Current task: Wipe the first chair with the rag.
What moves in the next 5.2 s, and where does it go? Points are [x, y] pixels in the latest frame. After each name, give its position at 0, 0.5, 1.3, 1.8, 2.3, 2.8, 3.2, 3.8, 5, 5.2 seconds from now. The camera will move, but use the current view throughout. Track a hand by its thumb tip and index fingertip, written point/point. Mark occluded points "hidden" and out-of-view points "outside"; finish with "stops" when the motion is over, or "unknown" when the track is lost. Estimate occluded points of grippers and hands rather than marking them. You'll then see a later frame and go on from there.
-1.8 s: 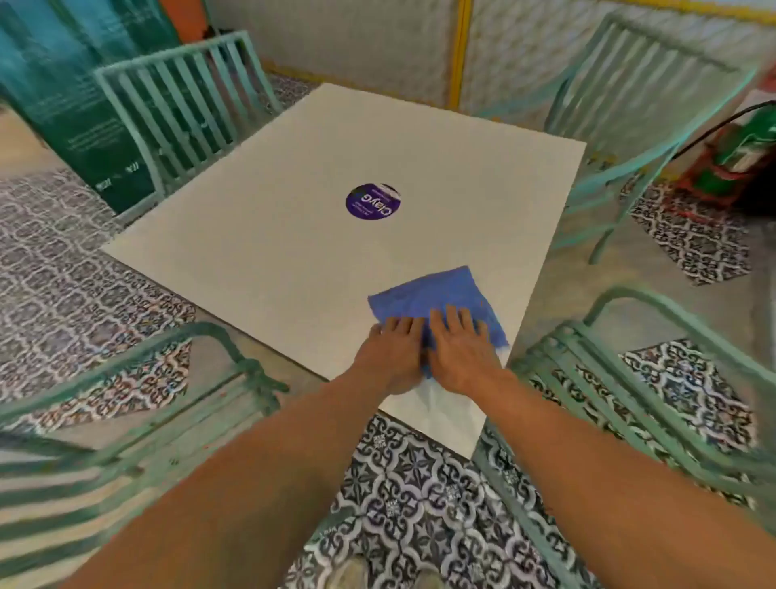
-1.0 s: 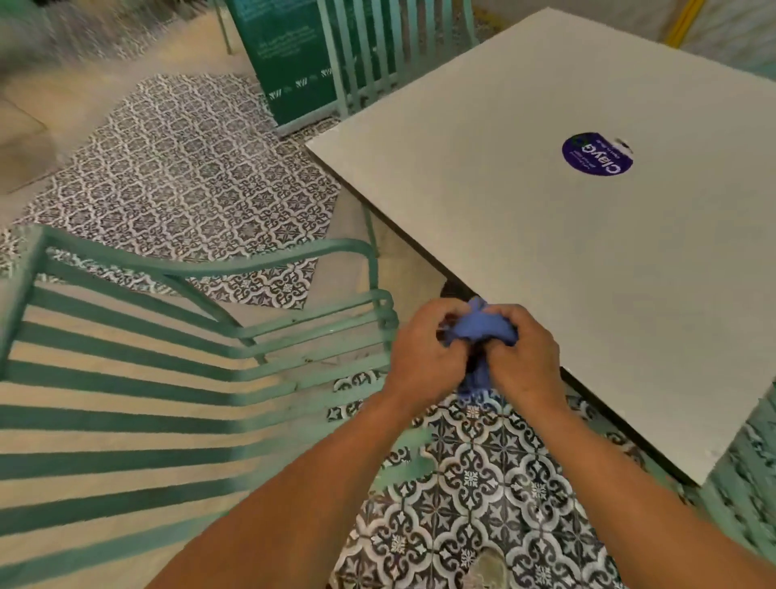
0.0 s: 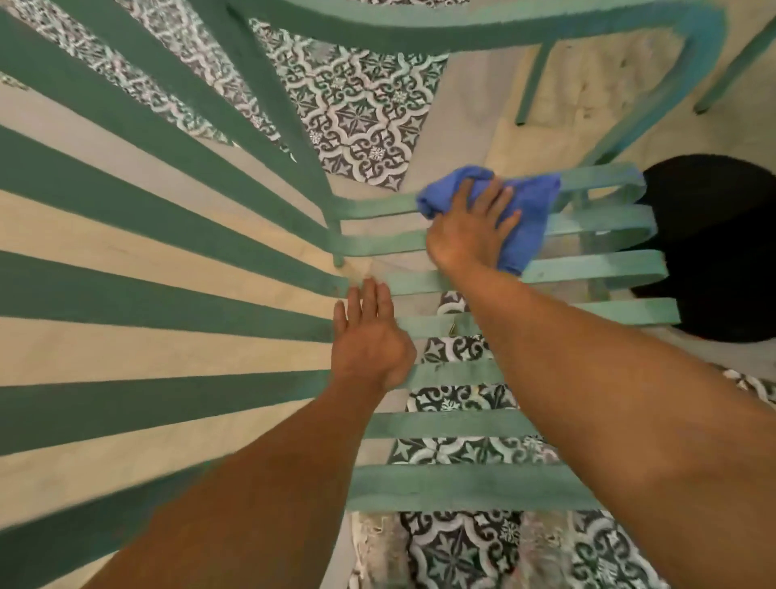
blue rag: [495, 213] [596, 219] [629, 257] [433, 296] [426, 354] [589, 379] [472, 447] [373, 463] [503, 333] [360, 308]
left hand: [396, 324]/[378, 277] [398, 321]/[378, 277] [402, 362]/[371, 317] [410, 367]/[370, 320] [379, 356]/[363, 320] [386, 350]/[368, 321] [386, 358]/[360, 323] [388, 360]/[361, 322] [404, 402]/[381, 354] [401, 406]/[384, 360]
right hand: [443, 216]/[470, 179] [583, 260]/[580, 221] [601, 306]/[604, 273] [437, 339]/[421, 293] [390, 414]/[374, 360] [562, 430]/[538, 364] [535, 511]/[470, 472] [398, 502]/[350, 482] [452, 336]/[490, 298] [342, 346]/[328, 296]

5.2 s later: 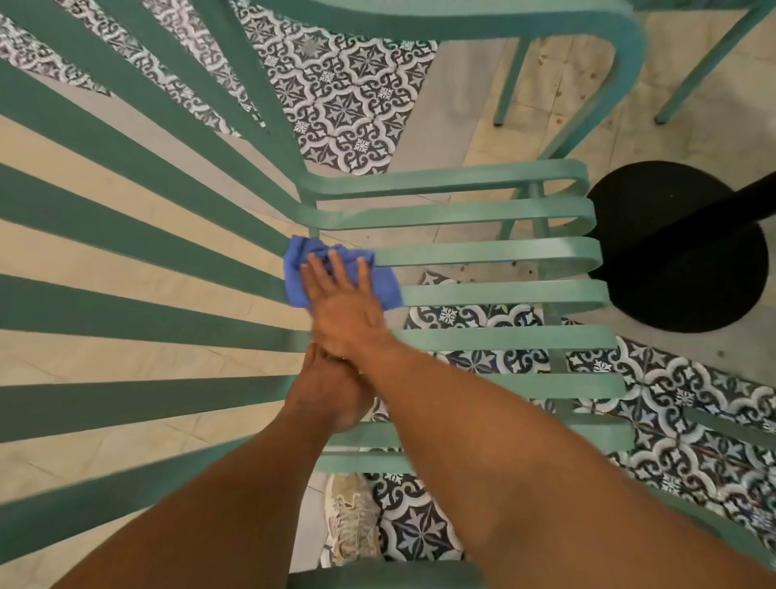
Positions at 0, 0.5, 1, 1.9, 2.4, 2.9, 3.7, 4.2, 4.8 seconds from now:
blue rag: [338, 274] [549, 228] [469, 255] outside hidden hidden hidden hidden hidden
left hand: [373, 365]/[360, 327] [380, 356]/[357, 313] [389, 356]/[370, 307] outside unknown
right hand: [320, 309]/[308, 262] [485, 230]/[520, 209] [484, 288]/[465, 271] unknown

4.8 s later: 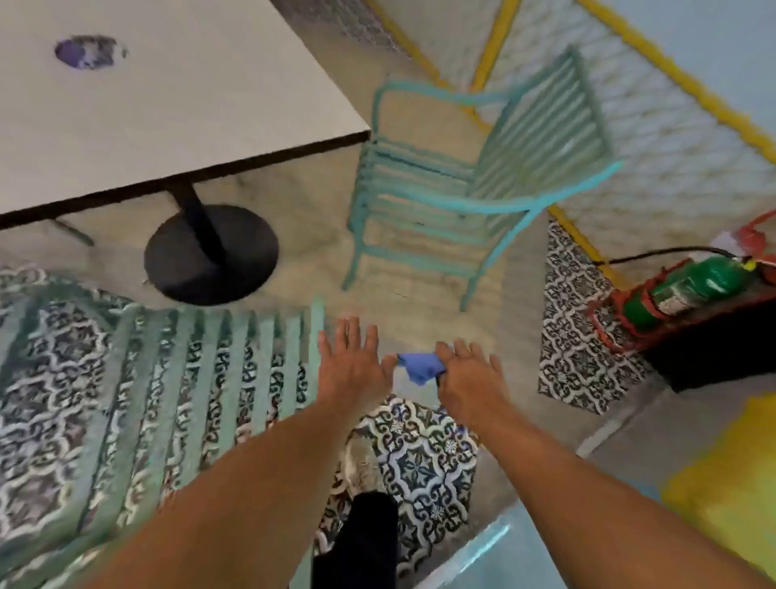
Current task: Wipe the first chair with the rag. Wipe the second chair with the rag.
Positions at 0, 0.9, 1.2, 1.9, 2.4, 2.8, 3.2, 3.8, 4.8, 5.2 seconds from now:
blue rag: [422, 368] [121, 379] [104, 372] [97, 477] [120, 473] [152, 324] [143, 495] [188, 466] [264, 353] [248, 452]
left hand: [393, 350]/[371, 318] [126, 402]/[86, 428] [157, 425]/[118, 453] [182, 443]/[149, 467] [201, 454]/[164, 483] [204, 451]/[169, 487] [212, 458]/[176, 472] [237, 474]/[186, 489] [266, 440]/[228, 463] [241, 460]/[207, 476]
right hand: [442, 374]/[439, 339] [127, 359]/[95, 359] [80, 358]/[53, 357] [127, 473]/[90, 482] [148, 489]/[114, 491] [181, 340]/[173, 328] [178, 506]/[149, 515] [232, 476]/[193, 490] [301, 328]/[279, 353] [287, 460]/[272, 483]

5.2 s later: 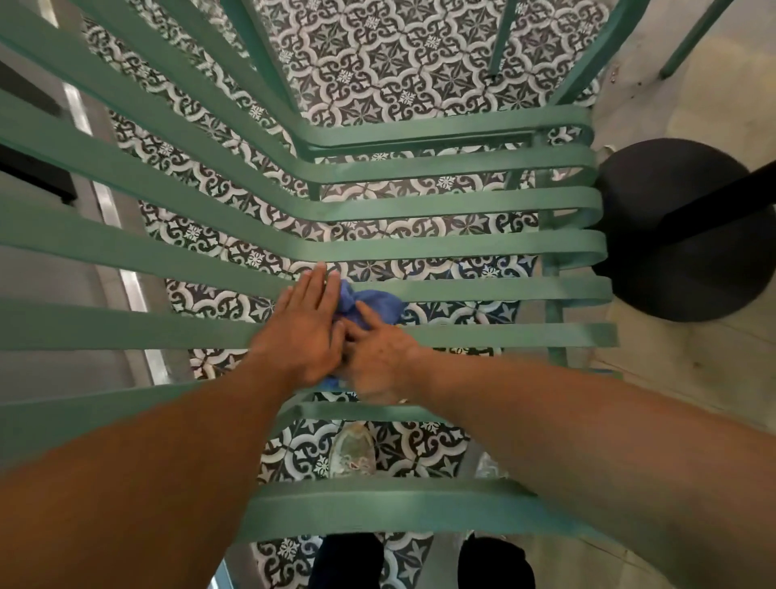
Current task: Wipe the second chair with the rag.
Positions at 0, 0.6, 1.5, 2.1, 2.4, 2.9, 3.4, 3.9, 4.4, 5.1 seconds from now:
blue rag: [361, 318] [340, 353] [357, 311] [331, 269] [316, 200] [361, 203] [628, 360] hidden hidden hidden
left hand: [345, 313]/[332, 268] [397, 363]/[356, 336] [349, 305]/[340, 302] [345, 265]/[344, 258] [307, 202]/[287, 203] [355, 201]/[342, 195] [691, 273]/[675, 331] unknown
right hand: [340, 382]/[314, 357] [485, 279]/[493, 235] [482, 279]/[489, 234] [478, 275]/[485, 229] [478, 275]/[485, 229] [480, 276]/[484, 230] [633, 400]/[672, 304] unknown

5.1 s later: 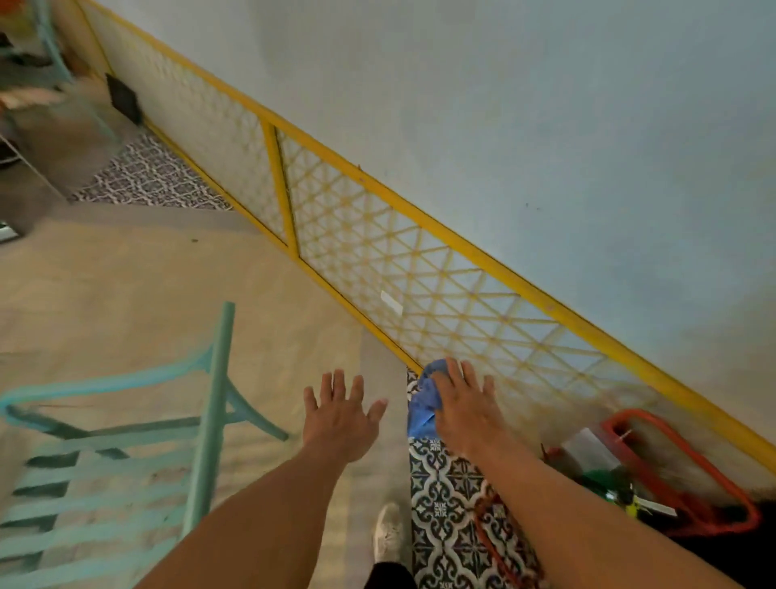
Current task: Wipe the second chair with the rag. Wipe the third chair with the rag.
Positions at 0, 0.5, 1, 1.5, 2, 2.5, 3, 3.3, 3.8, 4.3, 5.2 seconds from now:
blue rag: [429, 398] [339, 254] [237, 197] [111, 227] outside outside outside outside outside outside [149, 547]
left hand: [381, 398]/[357, 371] [313, 247]/[288, 242] [207, 203]/[178, 216] [100, 245]/[71, 275] outside [118, 508]/[142, 536] [168, 503]/[186, 531] [164, 508]/[183, 532] [169, 503]/[186, 530] [165, 505]/[182, 532] [183, 503]/[200, 516]
right hand: [438, 408]/[434, 369] [347, 247]/[340, 228] [243, 194]/[231, 183] [121, 218]/[96, 224] outside outside [194, 577]/outside outside [176, 552]/[185, 578] [20, 576]/outside [168, 520]/[173, 543]

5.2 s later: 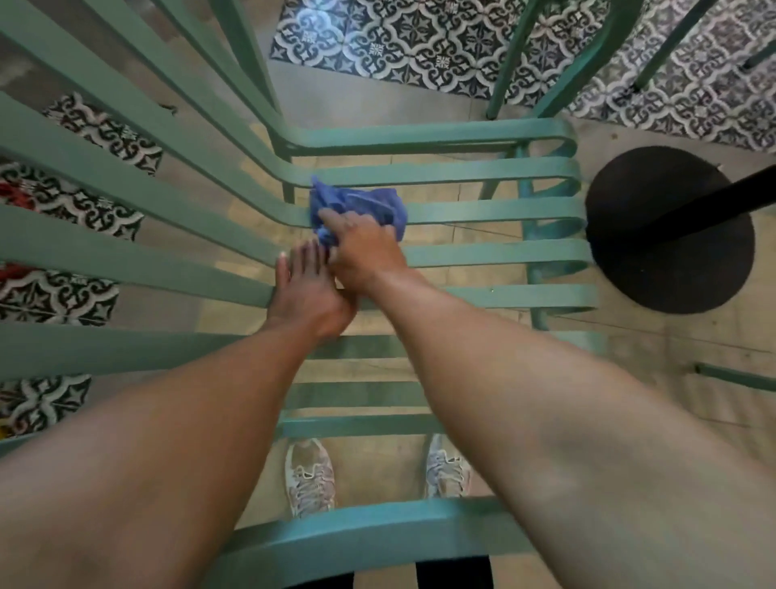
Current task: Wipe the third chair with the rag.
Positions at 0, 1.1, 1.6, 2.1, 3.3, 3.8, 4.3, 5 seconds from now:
blue rag: [358, 213] [483, 236] [557, 278] [399, 302] [293, 382] [421, 354] [560, 306] outside
left hand: [346, 283]/[330, 270] [367, 372]/[320, 302] [352, 368]/[319, 304] [371, 263]/[347, 234] [383, 265]/[369, 225] [378, 264]/[367, 225] [370, 264]/[354, 219] outside
right hand: [338, 243]/[329, 215] [446, 268]/[453, 251] [545, 317]/[547, 299] [432, 333]/[397, 306] [325, 408]/[298, 404] [454, 383]/[428, 368] [584, 323]/[578, 310] outside

